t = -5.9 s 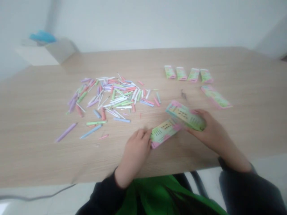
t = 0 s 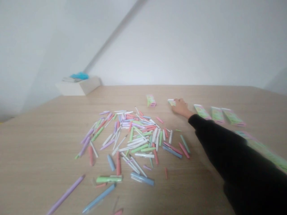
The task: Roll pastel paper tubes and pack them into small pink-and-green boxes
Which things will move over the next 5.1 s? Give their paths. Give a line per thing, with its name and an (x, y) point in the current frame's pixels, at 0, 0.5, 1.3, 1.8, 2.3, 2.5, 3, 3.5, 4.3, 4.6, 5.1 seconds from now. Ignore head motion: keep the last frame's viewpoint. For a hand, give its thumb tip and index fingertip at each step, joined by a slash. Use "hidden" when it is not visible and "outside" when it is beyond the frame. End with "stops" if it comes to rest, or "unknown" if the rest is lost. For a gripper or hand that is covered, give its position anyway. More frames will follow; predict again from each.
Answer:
pink pen barrel: (173, 148) (173, 148) (173, 143) (187, 211) outside outside (168, 214) (157, 194) outside outside (169, 192)
right hand: (171, 106)/(173, 102) (187, 135)/(182, 135) (176, 145)/(174, 145) (205, 214)/(204, 204) outside outside (176, 206)/(178, 205) (188, 188)/(176, 177) (183, 207)/(176, 193) outside (174, 191)/(176, 194)

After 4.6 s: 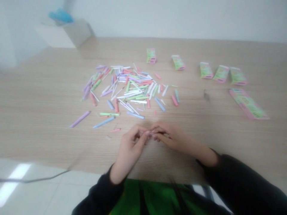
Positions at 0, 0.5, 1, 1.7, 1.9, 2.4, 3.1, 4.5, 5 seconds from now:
pink pen barrel: (150, 133) (155, 123) (151, 122) (151, 124) (151, 124) (151, 124) (157, 123) (159, 130) (147, 124)
thin pink pen plunger: (117, 130) (117, 130) (117, 130) (121, 129) (124, 132) (128, 143) (177, 125) hidden hidden
left hand: (149, 131)/(148, 136) (125, 134)/(129, 132) (135, 144)/(136, 150) (104, 139)/(111, 139) (108, 137)/(114, 139) (125, 142)/(128, 144) (155, 129)/(158, 126) (162, 133)/(162, 130) (148, 118)/(155, 122)
right hand: (155, 135)/(153, 134) (160, 125)/(161, 127) (160, 119)/(157, 118) (123, 129)/(122, 132) (128, 130)/(126, 134) (132, 141)/(129, 149) (178, 125)/(174, 126) (167, 126)/(158, 117) (170, 122)/(160, 109)

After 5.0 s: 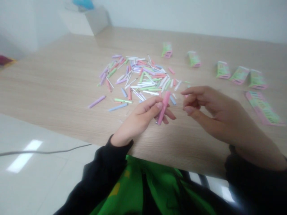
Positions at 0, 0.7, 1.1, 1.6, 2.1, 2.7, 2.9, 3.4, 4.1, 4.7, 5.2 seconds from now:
pink pen barrel: (163, 108) (159, 110) (156, 108) (141, 114) (148, 118) (161, 115) (157, 113) (154, 110) (151, 115) stops
thin pink pen plunger: hidden hidden (167, 114) (173, 111) (174, 104) (173, 107) (172, 108) (171, 111) (169, 114) (169, 115) (170, 117)
left hand: (166, 103)/(170, 108) (169, 112)/(166, 113) (164, 111)/(161, 112) (142, 103)/(139, 109) (158, 104)/(153, 112) (170, 112)/(173, 110) (168, 112)/(171, 109) (166, 107)/(165, 107) (166, 115)/(167, 115) (166, 115)/(163, 121) (166, 114)/(162, 120)
right hand: (186, 109)/(178, 96) (168, 111)/(164, 112) (166, 115)/(164, 114) (172, 112)/(170, 111) (173, 106)/(171, 103) (169, 107)/(170, 102) (171, 106)/(170, 106) (177, 104)/(177, 106) (172, 114)/(170, 116) (171, 116)/(169, 119) (172, 116)/(170, 120)

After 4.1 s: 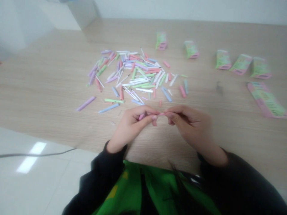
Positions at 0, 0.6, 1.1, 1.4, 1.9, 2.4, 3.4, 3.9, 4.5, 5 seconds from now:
pink pen barrel: (142, 116) (142, 117) (143, 116) (143, 116) (142, 117) (143, 118) (142, 127) (143, 119) (141, 118) (142, 123)
thin pink pen plunger: (162, 114) (161, 116) (162, 118) (162, 119) (163, 119) (162, 118) (161, 116) (162, 116) (161, 115) (172, 111)
left hand: (158, 115)/(160, 115) (158, 116)/(155, 122) (158, 115)/(154, 121) (160, 116)/(155, 123) (158, 115)/(156, 123) (158, 116)/(156, 123) (157, 112)/(157, 118) (163, 118)/(159, 120) (160, 115)/(156, 118) (153, 109)/(153, 115)
right hand: (165, 115)/(163, 117) (164, 117)/(162, 120) (165, 117)/(162, 122) (165, 118)/(163, 123) (166, 118)/(163, 122) (165, 119)/(163, 123) (165, 118)/(159, 114) (164, 115)/(163, 119) (163, 118)/(160, 112) (169, 113)/(167, 113)

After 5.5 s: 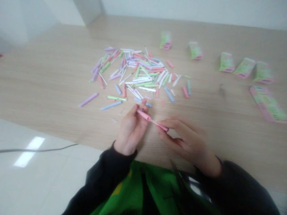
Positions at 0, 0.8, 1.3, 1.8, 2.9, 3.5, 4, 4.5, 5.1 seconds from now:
pink pen barrel: (143, 115) (161, 108) (158, 114) (146, 112) (132, 111) (131, 109) (130, 108) (131, 107) (145, 111)
left hand: (138, 104)/(142, 100) (159, 111)/(161, 114) (159, 114)/(165, 118) (146, 115)/(148, 117) (132, 114)/(136, 114) (132, 112)/(135, 113) (131, 110)/(134, 112) (133, 110)/(135, 113) (147, 115)/(149, 114)
right hand: (159, 128)/(156, 131) (169, 108)/(160, 93) (162, 110)/(157, 99) (191, 87)/(187, 88) (164, 75)/(162, 74) (166, 84)/(161, 86) (161, 85)/(159, 88) unknown

